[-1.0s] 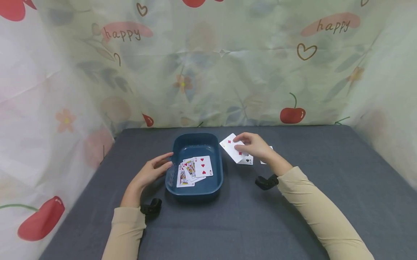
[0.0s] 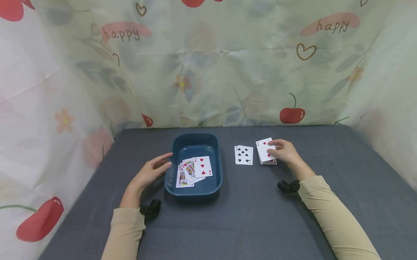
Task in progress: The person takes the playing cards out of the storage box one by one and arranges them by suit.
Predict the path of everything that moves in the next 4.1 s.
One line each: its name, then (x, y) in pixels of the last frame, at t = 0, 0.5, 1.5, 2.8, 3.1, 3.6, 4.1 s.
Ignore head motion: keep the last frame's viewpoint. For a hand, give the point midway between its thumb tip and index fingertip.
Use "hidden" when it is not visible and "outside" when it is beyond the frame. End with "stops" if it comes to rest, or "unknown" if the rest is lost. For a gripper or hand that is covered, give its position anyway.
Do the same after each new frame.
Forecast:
right hand: (266, 147) (266, 150) (254, 146) (189, 148) (189, 149) (192, 154) (194, 160)

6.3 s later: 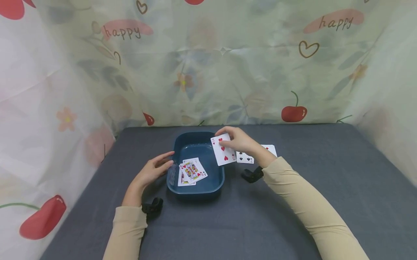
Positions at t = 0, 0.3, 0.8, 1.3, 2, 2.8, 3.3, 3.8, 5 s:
three of hearts card: (223, 149) (239, 149) (268, 150) (289, 152) stops
right hand: (217, 140) (233, 138) (262, 140) (283, 141) (288, 142) (288, 143) (272, 136) (239, 136) (187, 148)

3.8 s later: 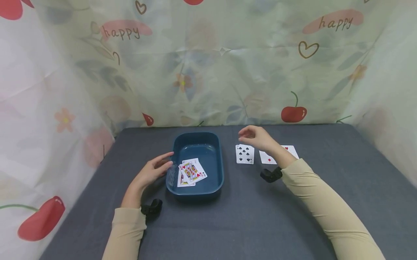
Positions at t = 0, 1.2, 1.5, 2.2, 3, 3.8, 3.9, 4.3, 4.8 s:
king of hearts card: (194, 170) (194, 170) (194, 170) (193, 172) (195, 171) (192, 170) (191, 168) (191, 162) (199, 157)
right hand: (239, 137) (187, 148) (184, 151) (186, 163) (191, 163) (191, 160) (190, 157) (190, 150) (199, 145)

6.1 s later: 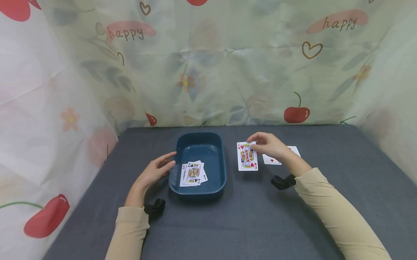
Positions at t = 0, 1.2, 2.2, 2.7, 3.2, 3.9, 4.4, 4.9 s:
king of hearts card: (248, 156) (294, 152) (292, 155) stops
right hand: (247, 144) (289, 141) (290, 144) (269, 137) (238, 140) (199, 144) (187, 151) (189, 160)

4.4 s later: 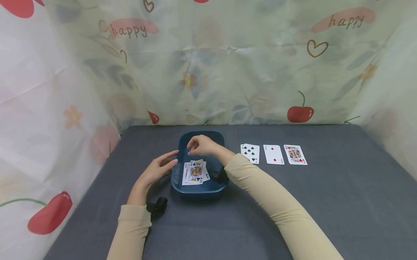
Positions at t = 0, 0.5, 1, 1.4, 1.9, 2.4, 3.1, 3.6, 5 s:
king of clubs card: (196, 172) (196, 172) (196, 172) (195, 175) (193, 167) (197, 157) (214, 155) (229, 153) (255, 177)
right hand: (190, 150) (191, 159) (194, 163) (196, 164) (193, 152) (196, 145) (214, 141) (228, 140) (251, 164)

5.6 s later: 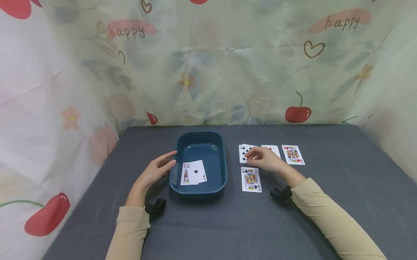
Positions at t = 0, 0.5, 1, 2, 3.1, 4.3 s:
ace of clubs card: (196, 172) (196, 172) (196, 172) (196, 172) (195, 175) (198, 162)
right hand: (245, 159) (220, 148) (196, 149) (190, 158) (194, 166) (198, 150)

